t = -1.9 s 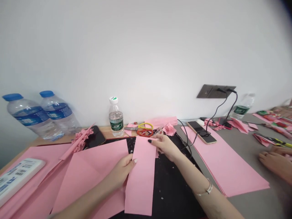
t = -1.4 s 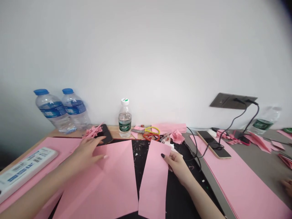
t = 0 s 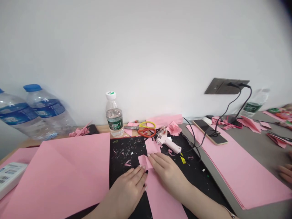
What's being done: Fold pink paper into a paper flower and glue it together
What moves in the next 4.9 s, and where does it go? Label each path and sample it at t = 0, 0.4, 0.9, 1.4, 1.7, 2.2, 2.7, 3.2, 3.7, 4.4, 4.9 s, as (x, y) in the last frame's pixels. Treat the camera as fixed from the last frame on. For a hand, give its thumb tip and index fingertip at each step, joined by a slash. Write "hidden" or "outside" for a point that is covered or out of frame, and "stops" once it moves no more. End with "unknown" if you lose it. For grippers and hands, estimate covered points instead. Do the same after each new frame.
narrow pink paper strip: (162, 192) (161, 194) (161, 197) (161, 199) (161, 199) (161, 199) (161, 200) (161, 200) (160, 198) (160, 198) (161, 200)
left hand: (145, 183)/(150, 175) (138, 176)/(144, 168) (133, 171)/(142, 160) (132, 172)/(142, 162) (134, 172)/(141, 162) (135, 172)/(143, 161) (135, 173)/(142, 161) (136, 173)/(143, 161) (137, 175)/(142, 165) (136, 175)/(144, 163) (137, 177)/(144, 169)
right hand: (157, 166)/(147, 157) (152, 175)/(142, 166) (151, 178)/(141, 172) (152, 180)/(142, 174) (152, 180)/(142, 175) (151, 180)/(141, 174) (153, 182)/(141, 174) (155, 187)/(141, 175) (156, 186)/(141, 174) stops

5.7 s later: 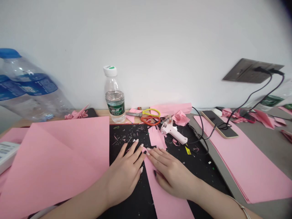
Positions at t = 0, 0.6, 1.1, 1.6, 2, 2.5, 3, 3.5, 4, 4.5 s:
narrow pink paper strip: (165, 192) (166, 197) (167, 192) (172, 188) (155, 178) (150, 177) (150, 169) (156, 169) (157, 174) (155, 177)
left hand: (141, 167)/(147, 156) (138, 164)/(149, 155) (136, 165)/(150, 155) (138, 160)/(147, 147) (143, 157)/(142, 135) (142, 153)/(144, 140) (139, 147)/(142, 140) (144, 161)/(147, 151) (143, 156)/(152, 150) (143, 152)/(150, 153)
right hand: (160, 172)/(146, 155) (163, 179)/(157, 157) (170, 165)/(168, 161) (159, 153)/(167, 157) (156, 142)/(158, 149) (156, 147)/(157, 145) (155, 154)/(151, 145) (159, 153)/(158, 146) (157, 151)/(154, 149) (153, 153)/(157, 155)

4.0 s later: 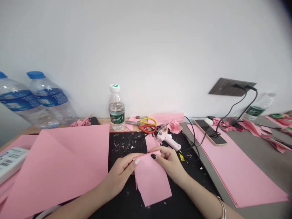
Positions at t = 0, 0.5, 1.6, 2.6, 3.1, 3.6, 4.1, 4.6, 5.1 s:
narrow pink paper strip: (151, 176) (150, 180) (149, 183) (147, 189) (145, 191) (146, 193) (149, 190) (152, 186) (152, 183)
left hand: (140, 160)/(147, 155) (140, 157)/(146, 158) (143, 166)/(144, 165) (144, 163)/(140, 171) (144, 166)/(141, 174) (144, 168)/(140, 176) (142, 163)/(132, 173) (141, 163)/(131, 176) (139, 158)/(134, 171)
right hand: (152, 155)/(150, 154) (149, 158)/(152, 160) (154, 152)/(160, 166) (151, 160)/(161, 170) (150, 166)/(157, 173) (149, 167)/(155, 174) (150, 159)/(158, 167) (153, 155)/(162, 164) (156, 149)/(159, 160)

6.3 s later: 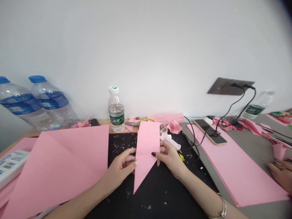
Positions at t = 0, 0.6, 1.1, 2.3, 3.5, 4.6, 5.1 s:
narrow pink paper strip: (147, 152) (145, 156) (145, 159) (146, 187) (147, 192) (150, 189) (148, 177)
left hand: (139, 160)/(139, 154) (139, 164)/(141, 155) (137, 165)/(141, 162) (141, 164)/(137, 174) (142, 166)/(129, 176) (139, 163)/(137, 171) (138, 158)/(143, 150)
right hand: (153, 152)/(157, 149) (149, 162)/(148, 150) (151, 162)/(148, 159) (147, 164)/(152, 170) (149, 163)/(157, 173) (152, 154)/(160, 162) (152, 155)/(152, 152)

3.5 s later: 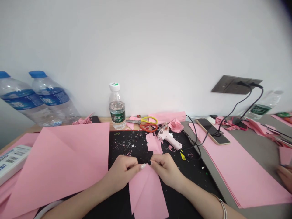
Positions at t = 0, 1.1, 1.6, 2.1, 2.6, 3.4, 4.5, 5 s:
narrow pink paper strip: (147, 190) (151, 187) (148, 175) (149, 173) (148, 176) (147, 172) (146, 189) (155, 189)
left hand: (143, 164)/(129, 174) (140, 161)/(138, 169) (139, 156)/(144, 148) (141, 158)/(138, 142) (139, 159)/(143, 153) (140, 160)/(142, 152) (143, 164)/(143, 171) (143, 164)/(144, 171)
right hand: (149, 161)/(157, 171) (153, 153)/(161, 160) (153, 154)/(153, 150) (155, 152)/(154, 147) (151, 161)/(149, 150) (152, 157)/(150, 151) (146, 165)/(150, 169) (151, 163)/(157, 167)

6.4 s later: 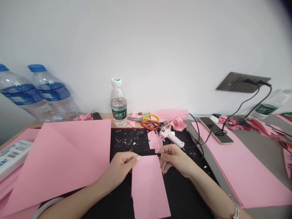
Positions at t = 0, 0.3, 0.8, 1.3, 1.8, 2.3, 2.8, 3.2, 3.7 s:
narrow pink paper strip: (149, 186) (148, 177) (150, 163) (146, 153) (150, 157) (151, 168) (148, 179) (147, 183) (151, 184)
left hand: (140, 155)/(138, 166) (138, 152)/(138, 160) (139, 153)/(144, 152) (139, 156)/(139, 155) (139, 156)/(141, 152) (145, 160)/(145, 163) (146, 162)/(146, 169) (141, 159)/(142, 167) (143, 164)/(146, 172)
right hand: (157, 153)/(160, 159) (156, 158)/(152, 146) (154, 156)/(154, 157) (155, 155)/(154, 147) (161, 150)/(161, 157) (153, 155)/(157, 164) (149, 162)/(149, 169) (157, 152)/(159, 161) (151, 161)/(155, 171)

